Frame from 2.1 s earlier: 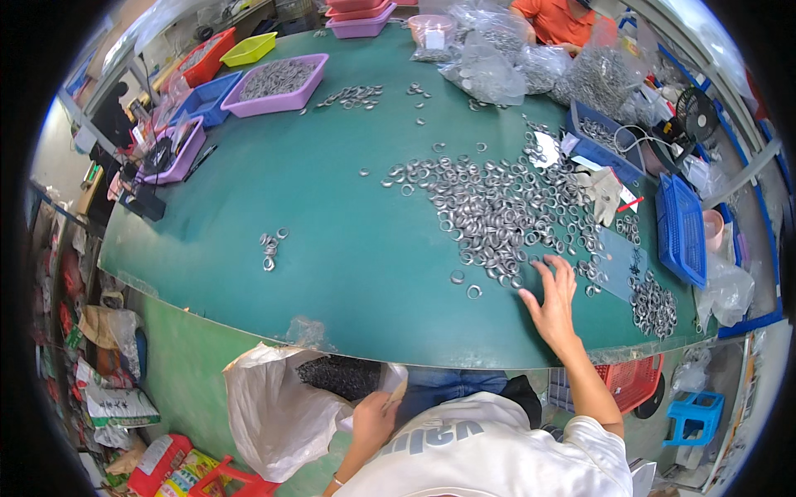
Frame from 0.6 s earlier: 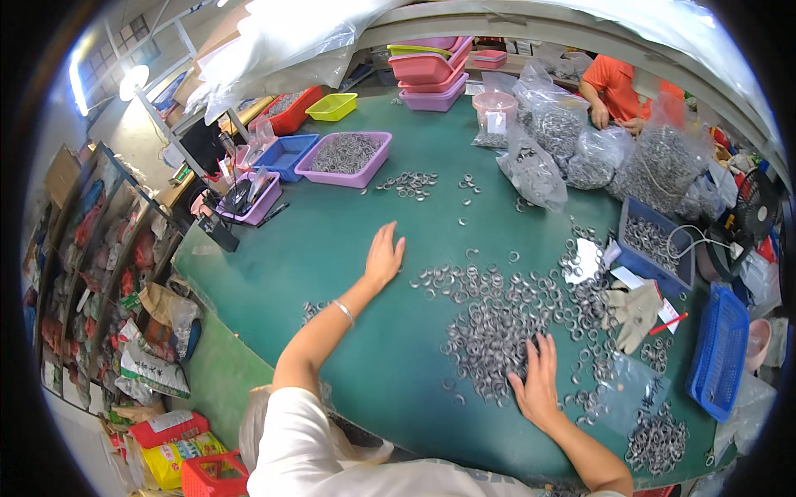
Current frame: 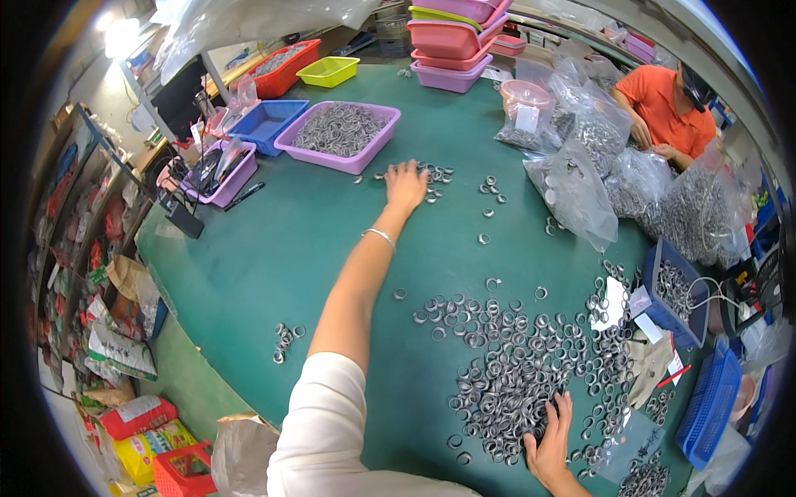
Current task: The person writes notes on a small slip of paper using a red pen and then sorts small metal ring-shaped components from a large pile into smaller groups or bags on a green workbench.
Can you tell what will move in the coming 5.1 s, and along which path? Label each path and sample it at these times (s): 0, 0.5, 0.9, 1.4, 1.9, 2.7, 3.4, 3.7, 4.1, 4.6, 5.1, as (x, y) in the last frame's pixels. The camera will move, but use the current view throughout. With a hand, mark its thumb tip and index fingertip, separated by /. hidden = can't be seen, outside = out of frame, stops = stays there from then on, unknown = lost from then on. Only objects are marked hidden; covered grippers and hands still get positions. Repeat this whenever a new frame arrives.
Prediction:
cluster of metal rings: (423, 178) (434, 179) (482, 208) (489, 237) (516, 294) hidden hidden hidden hidden hidden hidden
small bunch of metal rings: (491, 188) (491, 188) (491, 188) (505, 196) (536, 291) hidden hidden hidden hidden hidden hidden
metal ring: (357, 179) (357, 179) (357, 179) (357, 179) (357, 179) (350, 180) (495, 302) hidden hidden hidden hidden
handful of metal rings: hidden hidden hidden hidden hidden hidden hidden hidden hidden (508, 482) outside
left hand: (428, 175)/(412, 162) (430, 165)/(412, 155) (490, 215)/(489, 198) (499, 186)/(496, 175) (518, 294)/(538, 291) (375, 185)/(370, 184) (495, 305)/(491, 298) (494, 348)/(494, 329) (480, 417)/(491, 395) outside/(478, 481) outside

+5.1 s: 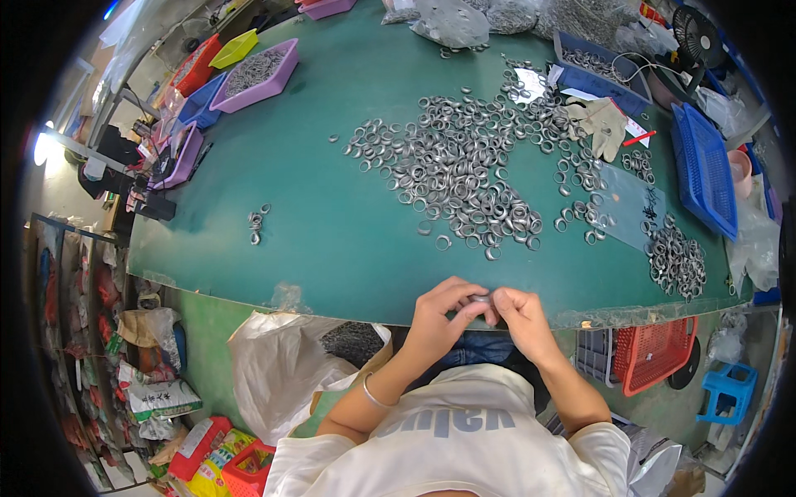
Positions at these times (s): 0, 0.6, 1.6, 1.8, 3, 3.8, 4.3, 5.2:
handful of metal rings: (480, 298) (482, 289) (481, 287) (481, 288) (473, 282) (458, 292) (457, 311) (454, 291)
metal ring: hidden hidden hidden hidden hidden hidden (501, 215) (490, 284)
left hand: (483, 307)/(484, 289) (477, 301)/(484, 287) (486, 305)/(489, 286) (481, 302)/(486, 287) (471, 280)/(484, 274) stops
right hand: (490, 296)/(482, 304) (534, 253)/(540, 244) (499, 300)/(495, 296) (488, 306)/(488, 299) (484, 292)/(486, 283) (487, 283)/(484, 281) (500, 221)/(511, 215) (487, 292)/(497, 278)

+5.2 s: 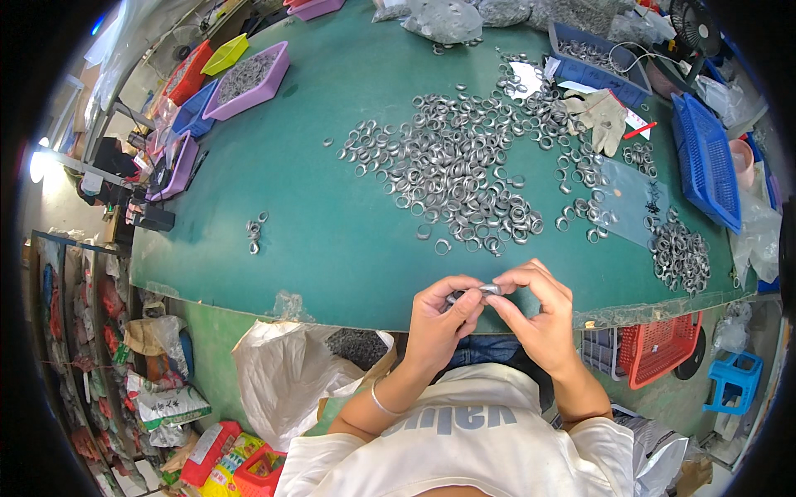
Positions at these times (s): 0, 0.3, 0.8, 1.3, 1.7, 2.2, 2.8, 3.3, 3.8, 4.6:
handful of metal rings: (454, 298) (444, 311) (446, 314) (429, 288) (437, 302) (437, 304) (440, 303) (441, 301) (443, 299) (442, 293)
metal ring: (490, 290) (519, 235) (547, 155) hidden hidden hidden hidden hidden hidden hidden
off-white work gloves: (602, 118) (602, 118) (602, 118) (596, 116) (586, 121) (599, 116) stops
left hand: (471, 289)/(480, 281) (449, 278)/(461, 269) (454, 284)/(463, 275) (446, 277)/(452, 268) (449, 285)/(454, 278) (451, 288)/(457, 280) (453, 288)/(459, 281) (456, 285)/(462, 278) (457, 284)/(463, 278) (456, 279)/(462, 270)
right hand: (487, 298)/(497, 284) (523, 230)/(524, 225) (555, 162)/(549, 150) (608, 121)/(608, 114) (592, 100)/(600, 97) (609, 81)/(623, 67) (612, 138)/(614, 132) (616, 148)/(618, 145) (616, 64)/(613, 59) (521, 215)/(515, 198)

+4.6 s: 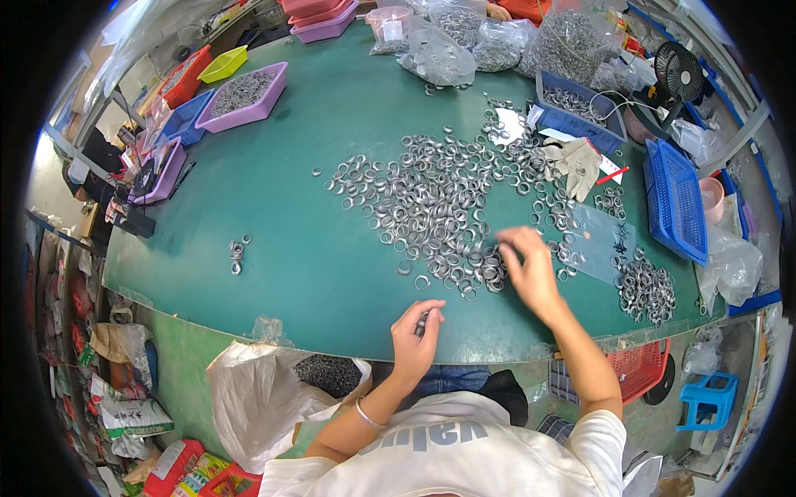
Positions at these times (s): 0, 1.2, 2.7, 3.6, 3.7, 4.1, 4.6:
handful of metal rings: (422, 324) (418, 325) (446, 335) (446, 347) stops
metal ring: hidden (561, 272) (479, 320) (449, 333) (448, 333) hidden hidden
metal ring: hidden hidden (495, 286) (494, 286) (495, 285) (488, 308) (455, 327)
left hand: (436, 312)/(441, 303) (433, 314)/(438, 307) (466, 330)/(470, 315) (452, 335)/(462, 320) (450, 334)/(459, 321) (457, 323)/(468, 319) (456, 324)/(467, 314)
right hand: (499, 255)/(495, 239) (563, 271)/(568, 259) (489, 321)/(480, 319) (502, 290)/(506, 282) (505, 288)/(508, 283) (492, 308)/(493, 306) (507, 292)/(510, 287)

